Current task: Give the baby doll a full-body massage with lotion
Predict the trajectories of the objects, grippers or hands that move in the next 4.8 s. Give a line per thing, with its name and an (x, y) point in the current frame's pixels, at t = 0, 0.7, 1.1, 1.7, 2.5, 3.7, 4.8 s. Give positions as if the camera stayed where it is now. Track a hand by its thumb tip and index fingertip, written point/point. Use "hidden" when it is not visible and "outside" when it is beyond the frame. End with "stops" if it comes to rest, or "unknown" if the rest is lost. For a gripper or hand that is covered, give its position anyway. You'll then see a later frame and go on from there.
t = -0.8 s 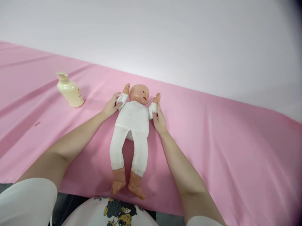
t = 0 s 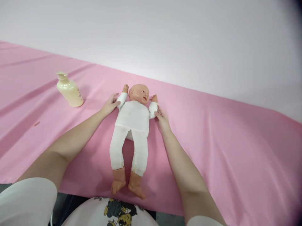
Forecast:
left hand: (120, 102)/(119, 94) (119, 112)/(119, 109) (122, 104)/(119, 95) (122, 104)/(123, 97) (119, 110)/(122, 105) (120, 105)/(122, 96) (121, 100)/(118, 92)

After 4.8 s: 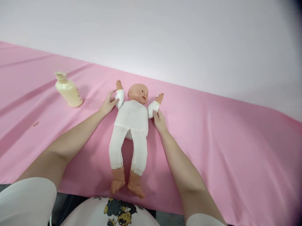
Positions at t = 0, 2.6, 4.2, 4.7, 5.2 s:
left hand: (120, 99)/(117, 92) (120, 102)/(119, 98) (120, 104)/(121, 101) (120, 103)/(122, 102) (120, 103)/(121, 97)

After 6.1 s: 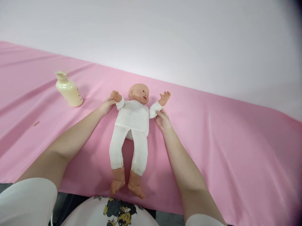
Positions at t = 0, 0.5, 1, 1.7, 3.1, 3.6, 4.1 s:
left hand: (119, 102)/(119, 98) (121, 100)/(120, 97) (119, 100)/(122, 99) (123, 106)/(121, 94) (121, 104)/(123, 99) stops
right hand: (155, 111)/(157, 109) (155, 109)/(156, 109) (155, 109)/(153, 104) (152, 112)/(156, 103) (156, 111)/(155, 108) unknown

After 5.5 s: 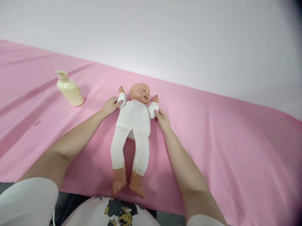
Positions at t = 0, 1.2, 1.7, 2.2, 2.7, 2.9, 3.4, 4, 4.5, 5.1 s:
left hand: (123, 100)/(119, 106) (123, 109)/(125, 105) (123, 100)/(122, 105) (121, 99)/(121, 104) (119, 110)/(122, 107) (120, 110)/(122, 106) (123, 100)/(121, 99) (122, 102)/(122, 100) (123, 111)/(122, 106) (117, 99)/(117, 93)
right hand: (155, 110)/(154, 114) (152, 116)/(154, 115) (156, 108)/(153, 108) (156, 108)/(155, 105) (153, 116)/(154, 115) (151, 117)/(152, 114) (156, 109)/(155, 104) (154, 110)/(154, 106) (149, 118)/(151, 114) (165, 111)/(167, 105)

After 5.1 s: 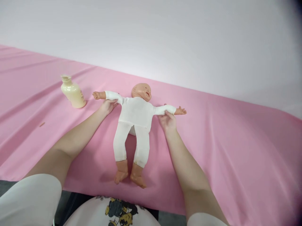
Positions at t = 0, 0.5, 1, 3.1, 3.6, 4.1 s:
left hand: (117, 100)/(118, 95) (104, 89)/(108, 93) (107, 90)/(108, 93) (123, 99)/(116, 93) unknown
right hand: (165, 111)/(166, 106) (172, 111)/(174, 111) unknown

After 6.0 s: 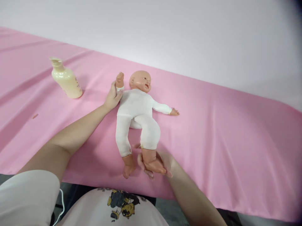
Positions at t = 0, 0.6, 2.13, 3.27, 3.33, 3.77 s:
left hand: (122, 91)/(119, 80) (122, 89)/(119, 78) (124, 92)/(123, 84) (128, 101)/(133, 94) (129, 101)/(134, 95) (126, 96)/(127, 88)
right hand: (176, 176)/(135, 144) (173, 168)/(136, 145) unknown

